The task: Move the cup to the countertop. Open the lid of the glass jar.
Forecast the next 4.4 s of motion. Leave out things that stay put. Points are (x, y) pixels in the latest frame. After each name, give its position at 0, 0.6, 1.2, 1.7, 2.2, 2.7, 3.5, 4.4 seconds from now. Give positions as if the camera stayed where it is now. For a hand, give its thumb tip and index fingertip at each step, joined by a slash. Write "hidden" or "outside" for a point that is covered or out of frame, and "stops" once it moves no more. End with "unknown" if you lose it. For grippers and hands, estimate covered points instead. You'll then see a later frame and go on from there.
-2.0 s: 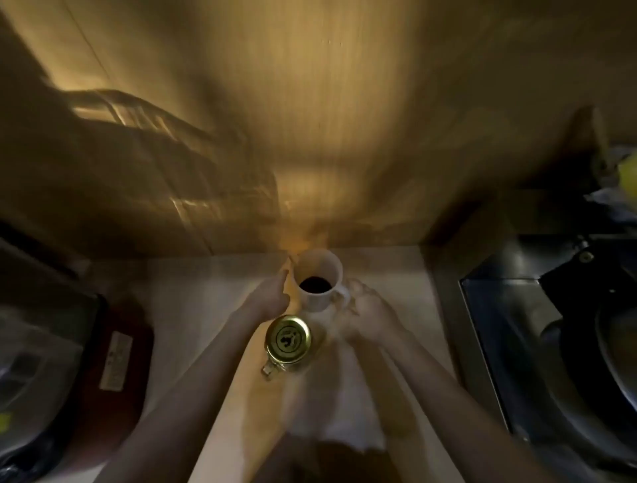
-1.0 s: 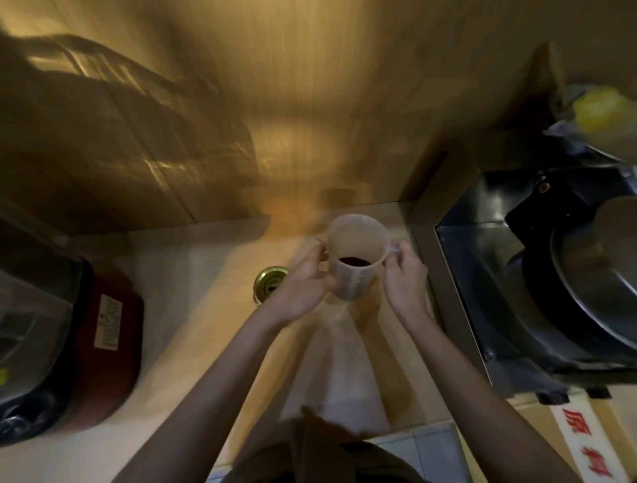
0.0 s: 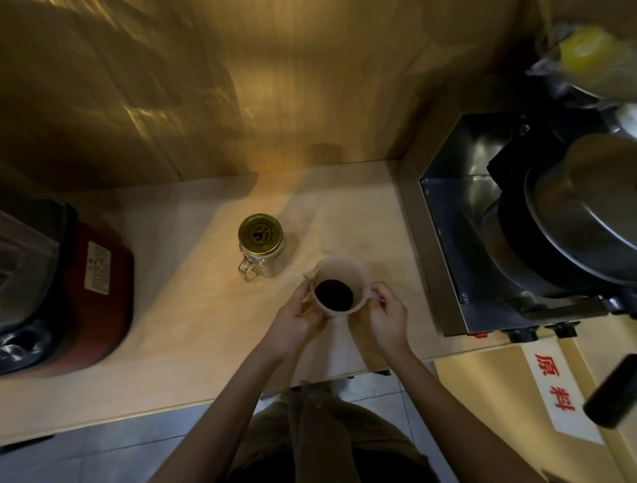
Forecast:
translucent plastic measuring cup: (338, 288) (335, 291) (335, 291) (335, 291) (335, 291) (335, 291) (326, 278) (322, 228)
gold metal jar lid: (260, 233) (260, 233) (258, 225) (304, 228) (303, 235) stops
left hand: (328, 311)/(319, 275) (259, 274)/(236, 246) (282, 259)/(250, 229) (281, 259)/(249, 231) (282, 259)/(251, 230) (283, 263)/(252, 230) (282, 263)/(247, 231) (239, 251)/(251, 269)
right hand: (369, 299)/(360, 293) (315, 234)/(309, 223) (247, 245)/(253, 205) (299, 246)/(305, 207) (304, 249)/(306, 205) (344, 243)/(341, 254) (347, 275)/(353, 306) (345, 216)/(355, 243)

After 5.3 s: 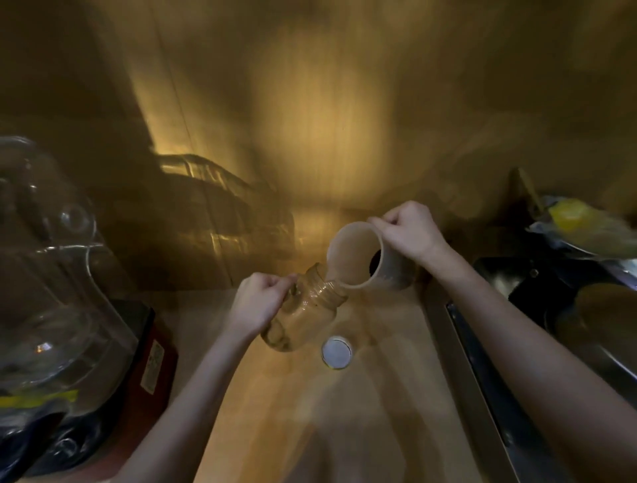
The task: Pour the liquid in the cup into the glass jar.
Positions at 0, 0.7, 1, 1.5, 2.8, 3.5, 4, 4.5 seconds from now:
translucent plastic measuring cup: (368, 258) (351, 236) (351, 240) (351, 226) (346, 220) (347, 222) (343, 218) (342, 214)
glass jar with handle: (304, 311) (302, 293) (311, 295) (317, 286) (315, 282) (317, 283) (316, 280) (315, 277)
left hand: (296, 270)/(282, 302) (282, 259)/(270, 294) (289, 263)/(284, 294) (293, 253)/(288, 284) (292, 248)/(295, 272) (294, 251)/(299, 275) (292, 248)/(296, 270) (291, 244)/(298, 266)
right hand: (369, 214)/(392, 240) (345, 189)/(367, 216) (343, 195)/(364, 220) (341, 185)/(362, 206) (332, 176)/(354, 195) (330, 182)/(354, 200) (326, 177)/(351, 195) (321, 176)/(346, 194)

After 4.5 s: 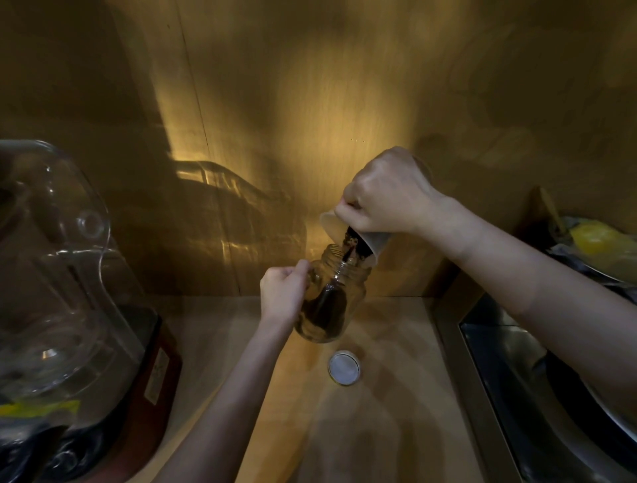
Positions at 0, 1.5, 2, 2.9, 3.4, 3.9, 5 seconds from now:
right hand: (344, 193)/(368, 212) (333, 190)/(361, 208) (329, 188)/(359, 204) (330, 184)/(362, 199) (325, 193)/(359, 205) (324, 193)/(360, 206) (333, 212)/(365, 229)

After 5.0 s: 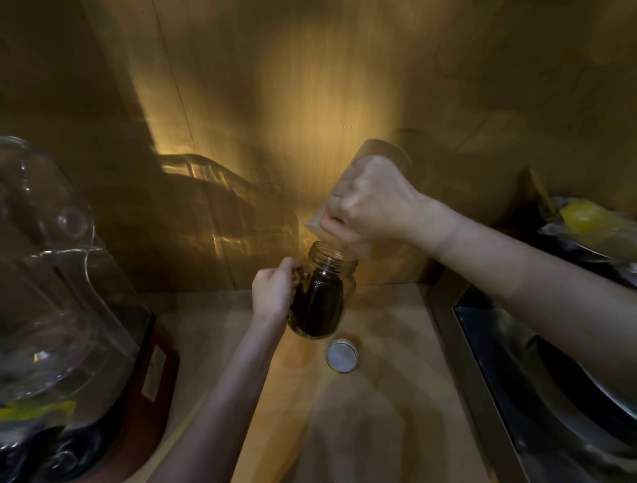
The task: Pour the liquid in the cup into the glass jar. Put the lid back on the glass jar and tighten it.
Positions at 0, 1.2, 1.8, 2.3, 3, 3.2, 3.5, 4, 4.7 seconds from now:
translucent plastic measuring cup: (356, 214) (313, 300) stops
glass jar with handle: (321, 292) (307, 363) (310, 375) (309, 379) (309, 375) (308, 375) (299, 380) stops
gold metal jar lid: (342, 356) (342, 356) (342, 356) (340, 353) (342, 358) (333, 355) (307, 366) (303, 368) (301, 365)
left hand: (296, 262)/(300, 278) (280, 351)/(283, 370) (285, 362)/(293, 375) (281, 367)/(289, 387) (320, 400)/(297, 349) stops
right hand: (322, 200)/(355, 215) (335, 287)/(335, 307) (357, 326)/(354, 325) (329, 369)/(344, 330) (346, 386)/(331, 322) (329, 386)/(320, 318) (306, 395)/(295, 344) (303, 391)/(299, 345) (289, 380)/(304, 343)

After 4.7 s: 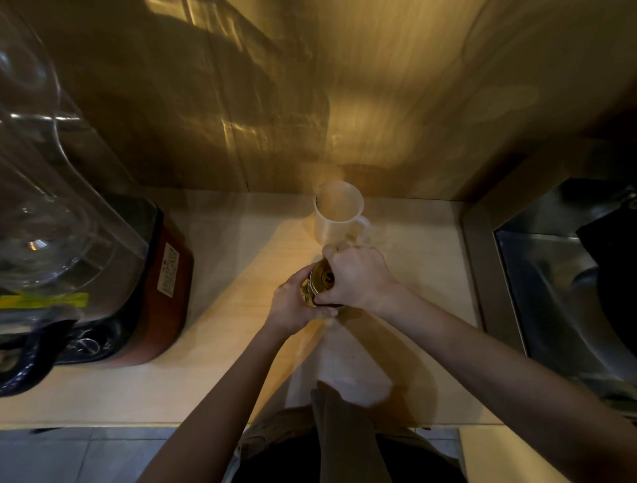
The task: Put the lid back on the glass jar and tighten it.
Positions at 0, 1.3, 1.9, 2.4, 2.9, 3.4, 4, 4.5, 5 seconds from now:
right hand: (311, 290)/(328, 255) (333, 301)/(347, 248) (319, 300)/(344, 262) (315, 291)/(348, 263) (319, 300)/(354, 259) (328, 310)/(331, 255) (329, 308)/(339, 260) (325, 304)/(331, 246) (330, 307)/(320, 251)

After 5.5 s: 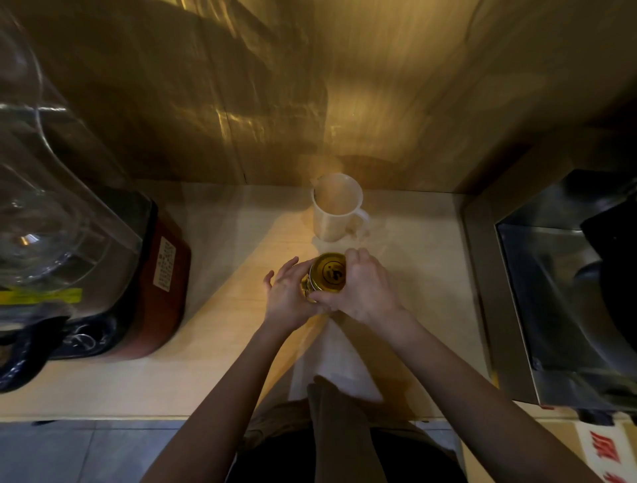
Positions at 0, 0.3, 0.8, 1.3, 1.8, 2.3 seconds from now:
right hand: (311, 292)/(345, 256) (331, 300)/(344, 242) (334, 277)/(354, 260) (328, 287)/(346, 253) (329, 303)/(314, 249) (333, 309)/(321, 246)

